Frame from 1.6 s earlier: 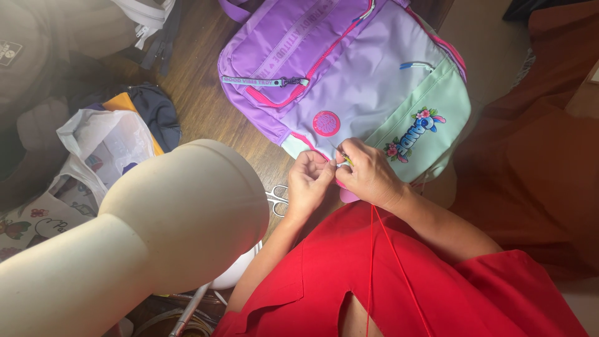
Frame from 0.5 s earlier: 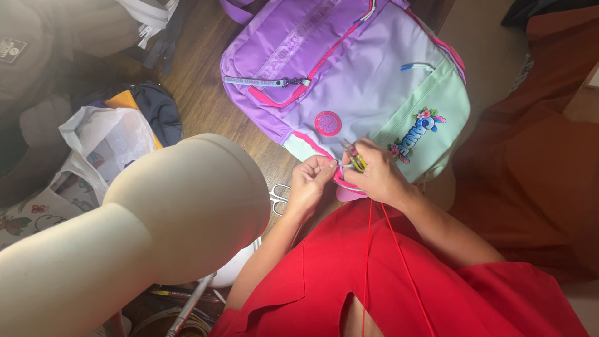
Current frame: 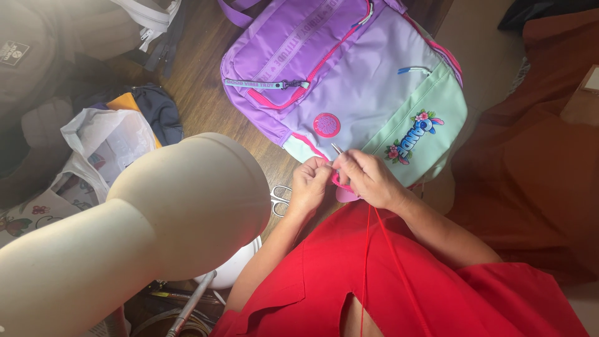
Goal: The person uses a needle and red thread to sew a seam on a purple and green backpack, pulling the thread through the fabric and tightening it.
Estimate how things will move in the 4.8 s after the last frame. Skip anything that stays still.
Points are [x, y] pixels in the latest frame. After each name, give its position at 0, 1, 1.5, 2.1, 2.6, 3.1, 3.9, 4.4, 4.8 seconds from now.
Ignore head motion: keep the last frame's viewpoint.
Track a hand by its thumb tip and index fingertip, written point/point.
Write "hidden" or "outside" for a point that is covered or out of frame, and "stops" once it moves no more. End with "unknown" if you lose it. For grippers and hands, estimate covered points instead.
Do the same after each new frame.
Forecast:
purple and mint backpack: [346, 86] [343, 86] [345, 97] [342, 92] [344, 90] [344, 92] [344, 98] [343, 96] [342, 93]
yellow thread snips on red cord: [343, 157] [356, 183] [365, 177] [357, 178] [354, 178] [355, 177] [354, 179] stops
right hand: [344, 152]/[340, 173] [343, 164]/[343, 186] [351, 158]/[352, 181] [345, 160]/[348, 184] [344, 164]/[347, 185] [344, 162]/[347, 184] [343, 161]/[345, 182] [342, 163]/[345, 183] [342, 165]/[345, 185]

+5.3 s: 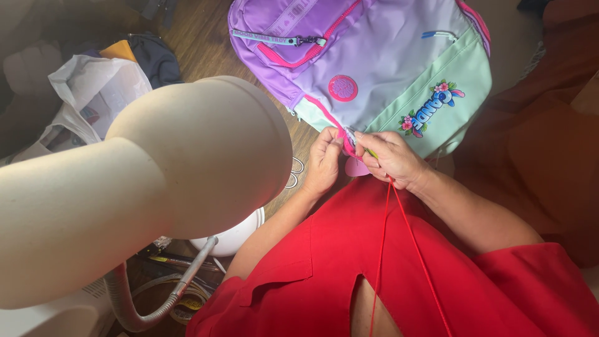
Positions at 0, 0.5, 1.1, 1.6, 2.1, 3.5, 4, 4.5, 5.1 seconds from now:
yellow thread snips on red cord: [369, 152] [364, 149] [375, 141] [366, 146] [362, 145] [358, 141] stops
right hand: [358, 132]/[357, 153] [355, 133]/[355, 155] [365, 121]/[363, 144] [355, 127]/[355, 150] [350, 124]/[351, 147] [343, 122]/[347, 145] [346, 123]/[348, 146] [342, 118]/[347, 142] [345, 125]/[353, 142]

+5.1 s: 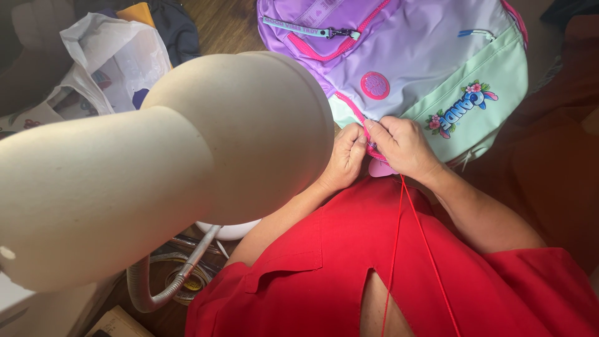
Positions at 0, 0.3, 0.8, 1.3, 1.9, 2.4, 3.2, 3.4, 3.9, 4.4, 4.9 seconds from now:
purple and mint backpack: [400, 52] [398, 54] [400, 48] [409, 48] [406, 48] [403, 55] [394, 56] [392, 55] [401, 69] stops
yellow thread snips on red cord: [380, 137] [380, 138] [378, 159] [376, 182] [376, 182] [370, 186] [364, 126] [372, 122] [373, 125] [369, 125] [377, 129]
left hand: [363, 136]/[363, 148] [366, 137]/[366, 149] [358, 128]/[346, 129] [362, 119]/[344, 119] [356, 121]/[349, 125] [352, 119]/[344, 122] [352, 121]/[346, 130] [353, 124]/[347, 131] [355, 121]/[352, 134] [361, 123]/[359, 134] [362, 124]/[363, 136]
right hand: [371, 118]/[377, 137] [375, 121]/[380, 141] [369, 164]/[379, 163] [367, 121]/[369, 119] [370, 112]/[376, 117] [365, 203]/[373, 188] [364, 117]/[364, 141] [368, 112]/[366, 133] [374, 117]/[373, 141] [371, 118]/[372, 141] [373, 123]/[376, 143]

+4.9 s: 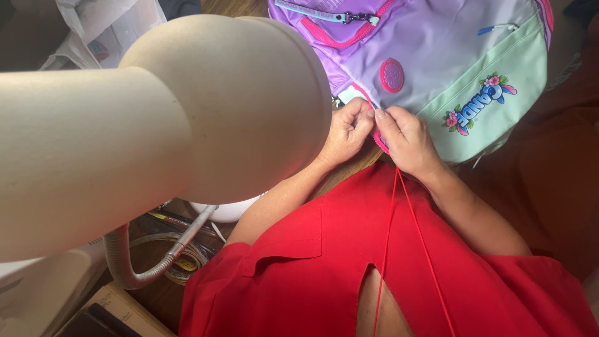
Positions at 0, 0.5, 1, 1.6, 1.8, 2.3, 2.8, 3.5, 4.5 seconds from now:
left hand: [371, 111]/[371, 123] [371, 109]/[373, 121] [372, 108]/[372, 121] [372, 108]/[373, 121] [371, 107]/[372, 120] [373, 109]/[371, 122] [373, 114]/[370, 124] [372, 116]/[365, 125] [361, 104]/[352, 112]

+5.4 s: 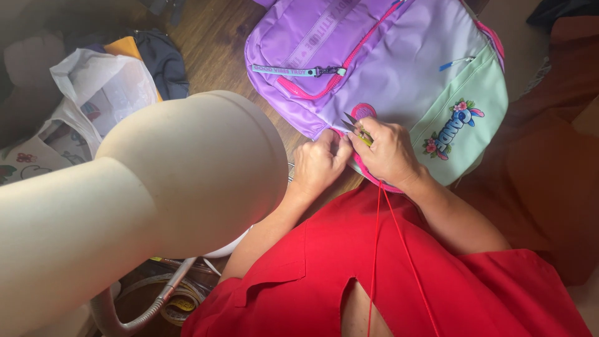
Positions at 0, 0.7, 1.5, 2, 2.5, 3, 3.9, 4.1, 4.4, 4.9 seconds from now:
yellow thread snips on red cord: [361, 134] [368, 145] [355, 134] [366, 144] [361, 140] [360, 138] [353, 133] [353, 133] [355, 131] [349, 132]
right hand: [355, 133]/[359, 132] [359, 146]/[363, 151] [356, 129]/[358, 152] [356, 128]/[358, 150] [357, 129]/[359, 151] [359, 129]/[360, 150] [353, 126]/[356, 144] stops

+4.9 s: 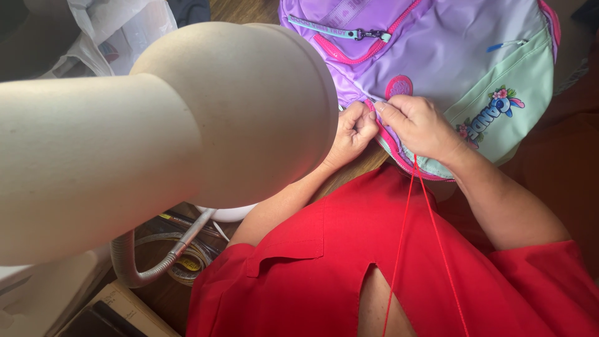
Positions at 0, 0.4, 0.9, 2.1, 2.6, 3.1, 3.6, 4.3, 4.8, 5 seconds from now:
yellow thread snips on red cord: [378, 109] [383, 112] [405, 148] [416, 144] [386, 119] [379, 106] [379, 106] [377, 107] [378, 101] [374, 98]
left hand: [373, 113]/[367, 126] [367, 108]/[366, 113] [348, 92]/[353, 81] [353, 98]/[353, 94] [353, 92]/[350, 93] [350, 94]/[352, 92] [341, 102]/[342, 101] [350, 92]/[351, 92] stops
right hand: [382, 102]/[384, 121] [385, 110]/[392, 127] [385, 154]/[399, 137] [401, 137]/[405, 118] [370, 126]/[378, 111] [368, 110]/[377, 105] [370, 110]/[379, 105] [369, 110]/[378, 106] [369, 98]/[375, 102] [376, 101]/[382, 113]

